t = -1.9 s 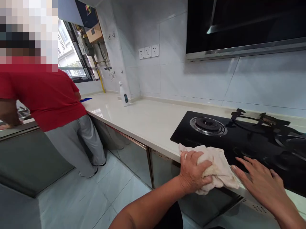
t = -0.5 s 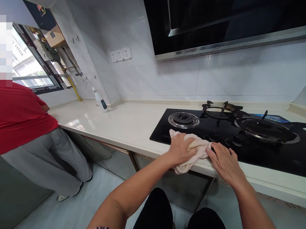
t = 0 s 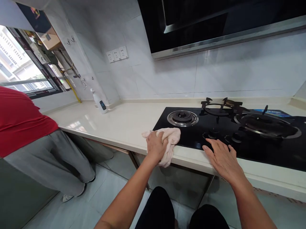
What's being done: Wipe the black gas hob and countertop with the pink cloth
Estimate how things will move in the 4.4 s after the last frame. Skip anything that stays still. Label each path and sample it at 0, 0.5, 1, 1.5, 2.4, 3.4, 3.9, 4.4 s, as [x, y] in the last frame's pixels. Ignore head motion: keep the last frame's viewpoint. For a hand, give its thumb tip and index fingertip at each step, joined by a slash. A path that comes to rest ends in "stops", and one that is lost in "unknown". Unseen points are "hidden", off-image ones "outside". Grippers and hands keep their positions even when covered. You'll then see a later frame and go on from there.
pink cloth: [165, 142] [200, 159] [191, 154] [174, 150] [177, 153] [196, 160] [255, 175] [182, 156]
left hand: [165, 139]/[164, 134] [205, 165]/[201, 143] [163, 154]/[167, 150] [159, 153]/[165, 149] [160, 154]/[164, 149] [162, 153]/[166, 148] stops
right hand: [205, 149]/[206, 141] [217, 147]/[214, 139] [183, 158]/[186, 143] [167, 163]/[168, 146] [168, 161]/[170, 148] [192, 165]/[197, 156] [260, 184]/[270, 170] [173, 164]/[179, 149]

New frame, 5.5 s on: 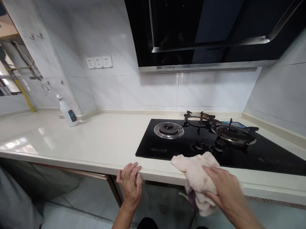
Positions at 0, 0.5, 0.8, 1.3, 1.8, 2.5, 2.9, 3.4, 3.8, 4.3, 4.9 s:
pink cloth: [203, 178] [205, 174] [205, 173] [220, 172] [206, 170] [184, 164] [181, 156] [180, 151] [172, 160] [163, 150] [147, 158]
right hand: [205, 185]/[203, 168] [199, 161]/[202, 151] [207, 160]/[204, 149] [214, 153]/[220, 150] [199, 162]/[202, 154] [175, 151]/[176, 143] [174, 138]/[178, 135] [172, 133]/[178, 134] [163, 147]/[165, 139] [157, 135]/[162, 134] [135, 143]/[140, 139]

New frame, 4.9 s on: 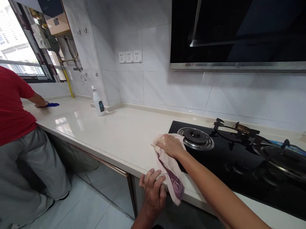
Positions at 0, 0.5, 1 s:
pink cloth: [169, 163] [168, 167] [215, 190]
right hand: [158, 144]/[162, 140] [158, 160]/[158, 147] [212, 180]/[211, 165]

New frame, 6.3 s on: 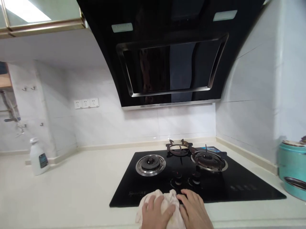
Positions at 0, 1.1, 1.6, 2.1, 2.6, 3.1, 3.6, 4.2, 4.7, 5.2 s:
pink cloth: [162, 209] [82, 222] [168, 221] [122, 225] [78, 227] [159, 221] [145, 225] [141, 224] outside [166, 221]
left hand: [173, 227]/[173, 207] [87, 207]/[85, 203] outside/[178, 209] [119, 223]/[120, 207] [85, 220]/[81, 212] outside/[167, 223] outside/[140, 224] outside/[148, 215] outside/[156, 213] outside/[147, 225]
right hand: [183, 206]/[176, 198] [184, 209]/[181, 201] [185, 208]/[181, 200] [182, 213]/[181, 201] [182, 211]/[182, 200] [184, 208]/[183, 200] [184, 208]/[182, 200] [183, 208]/[182, 200] [187, 205]/[184, 198] [153, 221]/[154, 208]

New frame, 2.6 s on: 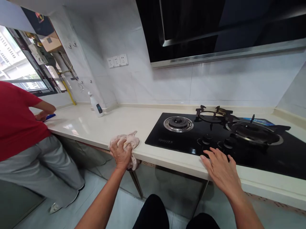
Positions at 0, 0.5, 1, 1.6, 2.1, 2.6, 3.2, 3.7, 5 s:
pink cloth: [126, 147] [181, 159] [170, 158] [167, 157] [193, 170] [187, 161] [207, 169] [240, 176] [182, 155]
left hand: [129, 145]/[126, 140] [192, 173]/[188, 162] [168, 169]/[166, 157] [176, 163]/[172, 154] [182, 169]/[180, 154] [170, 166]/[171, 159] [167, 163]/[170, 158] stops
right hand: [204, 159]/[205, 153] [207, 158]/[206, 153] [207, 158]/[205, 153] [206, 158]/[205, 153] [210, 157]/[207, 152] [177, 158]/[178, 151] [205, 160]/[207, 154] [222, 161]/[224, 160] [173, 136]/[176, 136]

